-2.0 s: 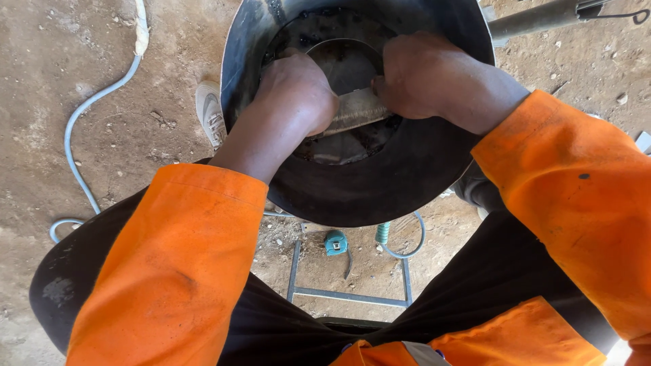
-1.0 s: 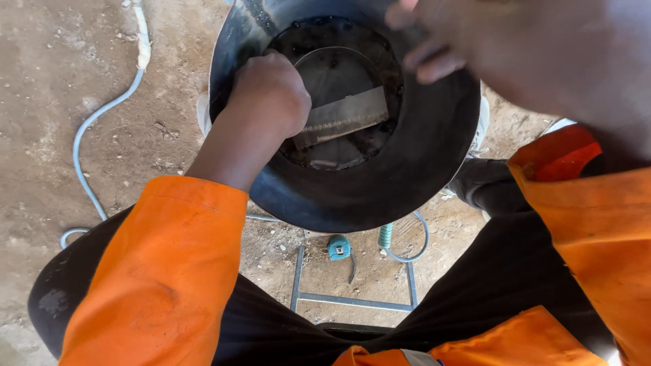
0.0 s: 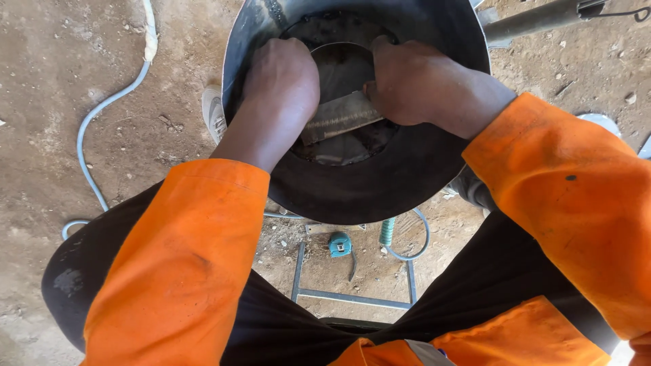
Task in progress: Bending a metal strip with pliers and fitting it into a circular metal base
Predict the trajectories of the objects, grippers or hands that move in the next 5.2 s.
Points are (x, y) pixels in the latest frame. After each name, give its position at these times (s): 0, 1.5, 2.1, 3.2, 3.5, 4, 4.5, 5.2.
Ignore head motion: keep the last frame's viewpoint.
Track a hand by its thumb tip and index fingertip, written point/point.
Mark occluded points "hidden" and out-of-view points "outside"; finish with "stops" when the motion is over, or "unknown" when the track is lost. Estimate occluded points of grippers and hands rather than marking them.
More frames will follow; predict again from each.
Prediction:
left hand: (284, 92)/(297, 78) (289, 102)/(299, 88) (297, 118)/(297, 98) (297, 119)/(294, 100) (298, 119)/(296, 101) (297, 117)/(299, 100) (293, 115)/(299, 95) (290, 106)/(301, 92)
right hand: (363, 91)/(380, 57) (361, 99)/(381, 53) (362, 98)/(381, 56) (367, 100)/(381, 60) (366, 99)/(381, 58) (386, 89)/(395, 79) (395, 87)/(399, 83) (393, 91)/(395, 82)

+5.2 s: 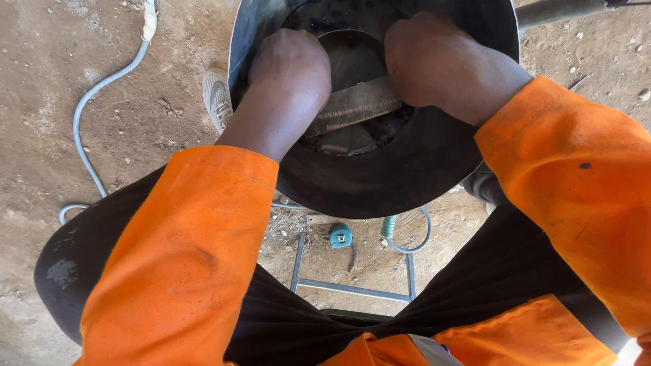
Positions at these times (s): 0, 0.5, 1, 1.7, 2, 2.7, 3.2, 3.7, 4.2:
large dark metal cylinder: (373, 81) (375, 81) (375, 81) (354, 81) (357, 81) (372, 78) stops
left hand: (295, 91)/(307, 76) (297, 92)/(309, 78) (298, 90)/(308, 74) (288, 91)/(281, 84) (287, 79)/(279, 79) (305, 93)/(300, 79) (299, 102)/(294, 83) (303, 99)/(298, 85) (304, 101)/(301, 83)
right hand: (405, 78)/(406, 69) (406, 77)/(407, 73) (406, 76)/(409, 72) outside outside/(467, 7) (400, 42)/(400, 52) (402, 68)/(406, 67) (402, 66)/(408, 66) (407, 72)/(411, 67)

